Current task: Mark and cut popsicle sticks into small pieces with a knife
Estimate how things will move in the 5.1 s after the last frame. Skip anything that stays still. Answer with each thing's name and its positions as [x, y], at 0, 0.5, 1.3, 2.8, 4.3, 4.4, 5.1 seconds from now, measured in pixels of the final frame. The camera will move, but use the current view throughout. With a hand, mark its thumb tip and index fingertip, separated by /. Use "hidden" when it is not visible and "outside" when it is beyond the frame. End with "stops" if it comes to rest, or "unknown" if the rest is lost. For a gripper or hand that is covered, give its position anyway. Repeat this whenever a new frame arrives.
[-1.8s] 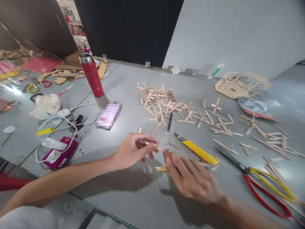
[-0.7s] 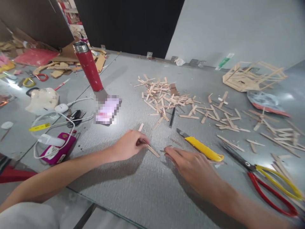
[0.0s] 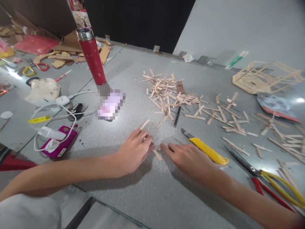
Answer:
left hand: [152, 146]/[150, 145] [166, 167]/[154, 147] [164, 170]/[157, 145] [161, 169]/[158, 143] stops
right hand: [178, 151]/[166, 151] [178, 157]/[164, 152] [181, 159]/[172, 159] [177, 158]/[169, 156] [174, 155]/[168, 160] [169, 153]/[167, 160] [172, 154]/[168, 161]

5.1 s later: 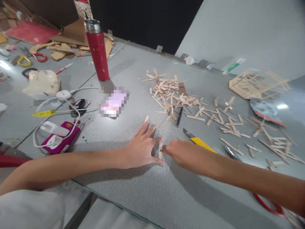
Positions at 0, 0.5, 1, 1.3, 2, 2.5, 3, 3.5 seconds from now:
slim gold craft knife: hidden [168, 146] [175, 153] [175, 155] [184, 155] [169, 151] [166, 147] [171, 148]
right hand: [175, 152]/[172, 159] [187, 158]/[170, 152] [181, 161]/[171, 155] [179, 160]/[176, 166] [183, 160]/[179, 163] [178, 152]/[173, 157] [184, 152]/[171, 152] [182, 153]/[172, 152]

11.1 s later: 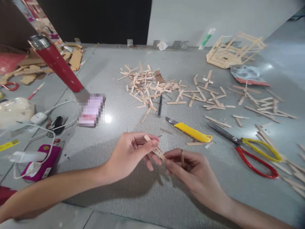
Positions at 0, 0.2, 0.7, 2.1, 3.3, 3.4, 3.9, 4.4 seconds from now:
notched popsicle stick: [155, 149] [165, 155] [169, 160] [151, 154] [150, 155] stops
slim gold craft knife: [183, 159] [198, 164] [206, 166] [157, 150] hidden hidden hidden hidden
left hand: [162, 141]/[160, 146] [163, 140]/[167, 152] [166, 148]/[163, 167] [152, 146]/[144, 151] [149, 145]/[143, 152] [147, 144]/[143, 152] stops
right hand: [162, 161]/[161, 164] [174, 160]/[172, 169] [179, 161]/[177, 173] [172, 151]/[160, 149] [165, 147]/[164, 154] stops

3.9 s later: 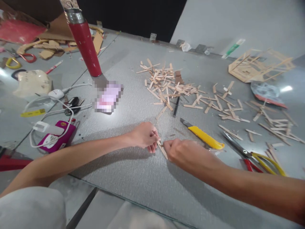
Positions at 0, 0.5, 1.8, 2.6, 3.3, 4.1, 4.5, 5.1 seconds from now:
notched popsicle stick: [162, 149] [162, 149] [192, 139] [166, 135] [167, 134] [168, 135] [165, 134] [163, 132]
slim gold craft knife: hidden hidden [192, 151] [170, 142] hidden hidden hidden hidden
left hand: [160, 139]/[156, 145] [160, 140]/[156, 146] [167, 156]/[178, 152] [160, 137]/[160, 146] [164, 137]/[160, 146] [163, 138]/[159, 145] stops

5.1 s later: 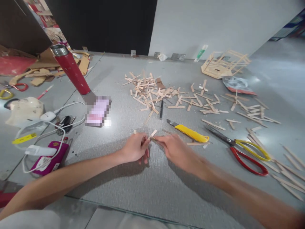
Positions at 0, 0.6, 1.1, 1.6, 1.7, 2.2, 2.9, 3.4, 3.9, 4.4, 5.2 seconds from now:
notched popsicle stick: [151, 136] [151, 135] [150, 135] [151, 127] [155, 126] [166, 135] [151, 124] [158, 133] [155, 134] [153, 134] [157, 138]
slim gold craft knife: hidden hidden hidden [160, 138] [160, 137] [166, 144] [168, 143] [164, 144] [159, 136] [157, 140] hidden
left hand: [153, 141]/[148, 147] [150, 141]/[147, 147] [153, 141]/[146, 148] [146, 137]/[146, 143] [144, 138]/[147, 140] [150, 146]/[156, 143] [147, 131]/[147, 141] [151, 136]/[151, 146] [151, 138]/[148, 147] [151, 138]/[148, 147] [151, 141]/[146, 151]

